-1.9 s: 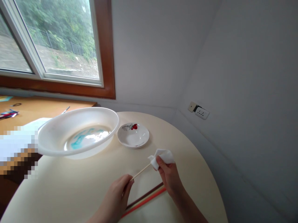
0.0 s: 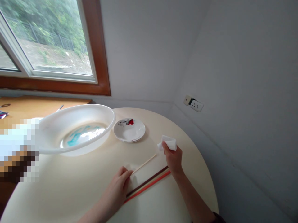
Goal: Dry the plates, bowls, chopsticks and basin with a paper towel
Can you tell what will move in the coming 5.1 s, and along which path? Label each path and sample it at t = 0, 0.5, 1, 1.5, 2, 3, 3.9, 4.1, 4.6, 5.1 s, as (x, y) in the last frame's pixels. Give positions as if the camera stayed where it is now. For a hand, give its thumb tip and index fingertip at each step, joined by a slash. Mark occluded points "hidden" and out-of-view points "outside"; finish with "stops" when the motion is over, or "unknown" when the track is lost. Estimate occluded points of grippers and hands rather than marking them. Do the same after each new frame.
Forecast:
white paper towel: (168, 143) (176, 141) (173, 141) (172, 141) (171, 142) (165, 146) (140, 172) (138, 166) (118, 155) (112, 154)
bunch of red and brown chopsticks: (147, 184) (147, 184) (149, 181) (148, 176) (140, 164) (140, 165) (141, 174) stops
left hand: (130, 176)/(136, 180) (129, 184)/(140, 176) (131, 185)/(142, 186) (132, 184)/(140, 176) (123, 163)/(125, 157) (126, 171)/(130, 170) (132, 172)/(132, 173) (127, 168)/(127, 174) (112, 151)/(112, 155) (107, 149)/(107, 150)
right hand: (163, 142)/(164, 147) (170, 139)/(171, 146) (168, 140)/(168, 145) (166, 140)/(167, 145) (166, 141)/(166, 145) (159, 144)/(160, 147) (135, 175)/(133, 170) (136, 170)/(136, 167) (140, 164)/(137, 161) (140, 165)/(137, 164)

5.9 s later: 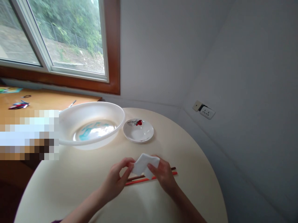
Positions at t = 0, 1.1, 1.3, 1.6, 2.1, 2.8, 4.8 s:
white paper towel: (145, 165) (184, 153) stops
bunch of red and brown chopsticks: (149, 177) (150, 177) (150, 174) (148, 165) (146, 162) stops
left hand: (132, 166)/(135, 165) (129, 162)/(131, 159) (129, 162)/(132, 160) (128, 161)/(131, 159) (127, 158)/(129, 158) (125, 162)/(128, 160) (98, 216)/(108, 209)
right hand: (148, 163)/(148, 163) (145, 170)/(144, 156) (144, 169)/(143, 157) (142, 160)/(141, 150) (145, 156)/(143, 151) (160, 201)/(155, 184) unknown

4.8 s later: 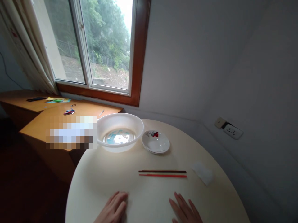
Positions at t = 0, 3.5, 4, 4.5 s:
white plates with red flower pattern: (156, 142) hidden (184, 148) (185, 149)

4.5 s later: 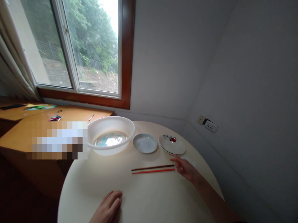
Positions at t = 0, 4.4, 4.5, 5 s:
bunch of red and brown chopsticks: (153, 170) (147, 138) (147, 139) (146, 141)
right hand: (173, 155)/(171, 160) (152, 145)/(150, 141) (151, 145)/(150, 142) (151, 147)/(150, 145)

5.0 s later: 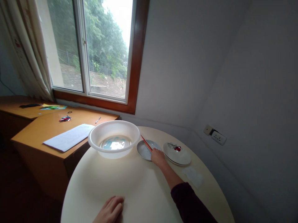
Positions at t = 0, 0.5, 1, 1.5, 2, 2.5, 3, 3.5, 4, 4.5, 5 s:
white paper towel: (193, 177) (193, 177) (193, 177) (193, 177) (193, 177) (193, 177) (193, 177) (191, 177) (170, 164) (138, 196) (133, 219)
translucent white plastic basin: (114, 139) (114, 139) (114, 139) (114, 139) (114, 139) (112, 147) (110, 158) (107, 173) (120, 188) (127, 191) (150, 196)
right hand: (154, 154)/(154, 152) (155, 157)/(154, 153) (152, 183)/(150, 186) (154, 183)/(155, 188) (155, 182)/(156, 187) (155, 181)/(159, 188) (173, 180)/(175, 187) (196, 184)/(194, 182) (184, 181)/(178, 173) (160, 216)/(151, 203) (145, 221)/(140, 207)

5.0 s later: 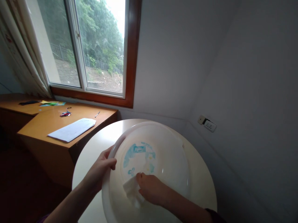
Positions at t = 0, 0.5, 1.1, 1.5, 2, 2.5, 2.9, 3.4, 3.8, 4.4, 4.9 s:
white paper towel: (131, 188) (131, 153) (136, 203) (125, 162) (127, 159) (147, 183) (126, 191) (114, 175) (112, 165) (120, 165) (118, 173)
translucent white plastic basin: (145, 170) (151, 174) (151, 174) (153, 177) (154, 174) (139, 166) (129, 163) (109, 160) (108, 150) (112, 149) (110, 153)
left hand: (116, 166)/(126, 142) (120, 176)/(133, 147) (120, 173)/(126, 143) (119, 180)/(128, 145) (123, 179)/(132, 145) (113, 169)/(125, 140) (101, 164)/(115, 140) (88, 145)/(84, 132) (81, 164)/(75, 164) (85, 160)/(80, 161) unknown
right hand: (141, 189)/(137, 180) (140, 146)/(138, 146) (141, 203)/(141, 205) (123, 166)/(124, 161) (129, 159)/(130, 147) (153, 190)/(146, 183) (131, 202)/(125, 190) (115, 184)/(112, 174) (114, 173)/(113, 164) (120, 175)/(119, 166) (119, 183)/(116, 173)

